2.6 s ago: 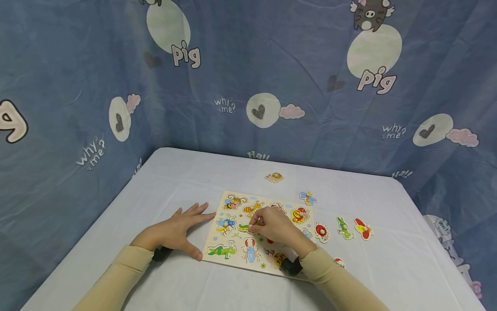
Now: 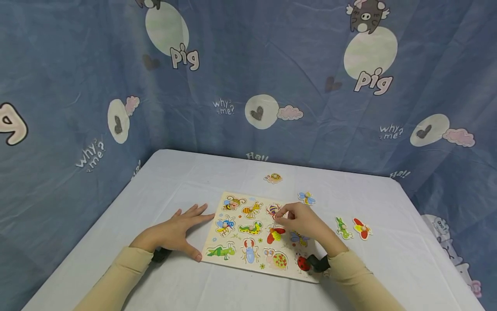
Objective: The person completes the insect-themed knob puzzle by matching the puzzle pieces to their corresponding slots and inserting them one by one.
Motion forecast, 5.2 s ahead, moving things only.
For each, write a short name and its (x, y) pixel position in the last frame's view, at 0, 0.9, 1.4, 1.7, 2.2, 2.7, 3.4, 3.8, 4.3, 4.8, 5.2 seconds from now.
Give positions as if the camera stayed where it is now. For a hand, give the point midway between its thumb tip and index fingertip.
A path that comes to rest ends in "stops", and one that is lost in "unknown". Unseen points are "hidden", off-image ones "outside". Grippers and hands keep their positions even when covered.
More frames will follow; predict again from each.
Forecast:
right hand: (268, 219) (316, 215) (336, 218) (347, 221) (356, 228) (354, 230) (357, 228) stops

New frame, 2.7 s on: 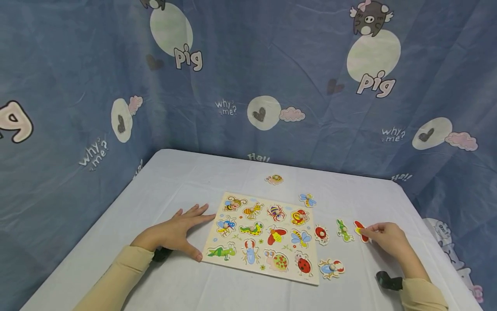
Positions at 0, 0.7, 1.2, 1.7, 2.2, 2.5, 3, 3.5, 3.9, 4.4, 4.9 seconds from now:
red-winged yellow insect puzzle piece: (362, 231) (362, 231) (363, 231) (364, 231) (364, 231) (364, 231) (363, 229) (355, 227) (345, 225) (331, 224) (319, 224)
right hand: (355, 233) (358, 230) (358, 230) (359, 231) (360, 231) (359, 231) (359, 228) (350, 226) (339, 225) (326, 223) (314, 223)

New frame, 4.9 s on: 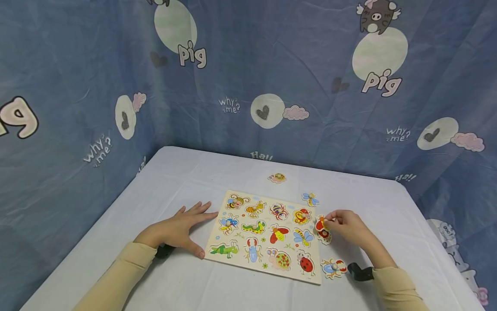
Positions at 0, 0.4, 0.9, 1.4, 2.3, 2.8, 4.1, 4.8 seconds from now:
red-winged yellow insect puzzle piece: (322, 224) (312, 225) (303, 226) (298, 228) (288, 231) (282, 233) (277, 235) (277, 235)
right hand: (317, 222) (308, 223) (299, 223) (294, 224) (283, 229) (278, 230) (271, 233) (271, 231)

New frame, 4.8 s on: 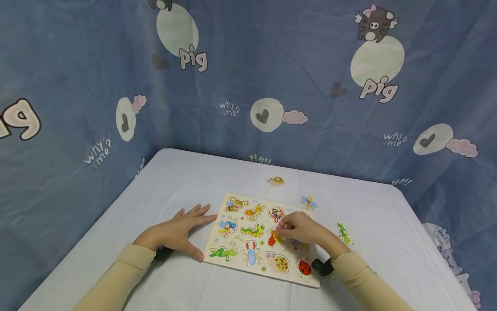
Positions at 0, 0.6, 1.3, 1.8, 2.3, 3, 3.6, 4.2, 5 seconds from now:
right hand: (270, 234) (290, 206) (301, 195) (300, 198) (299, 199) (300, 199) (303, 199) (308, 203) (308, 202)

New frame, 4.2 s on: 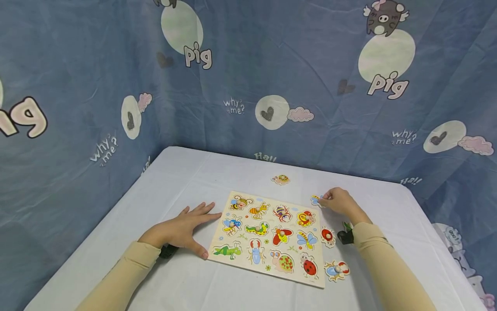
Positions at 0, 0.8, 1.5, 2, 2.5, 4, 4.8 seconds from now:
blue dragonfly puzzle piece: (318, 201) (317, 201) (321, 203) (324, 205) (325, 207) (327, 211) (324, 220)
right hand: (314, 202) (313, 201) (318, 202) (320, 205) (321, 206) (323, 211) (319, 220)

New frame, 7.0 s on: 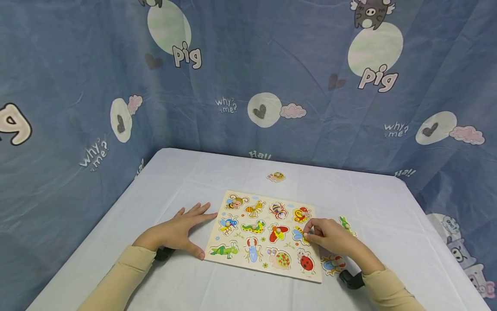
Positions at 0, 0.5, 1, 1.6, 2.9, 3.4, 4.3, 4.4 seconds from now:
green mantis puzzle piece: (346, 225) (346, 225) (346, 225) (346, 225) (345, 227) (341, 223) (324, 219) (320, 218)
right hand: (297, 235) (297, 236) (309, 225) (336, 219) (338, 228) (335, 223) (317, 220) (315, 220)

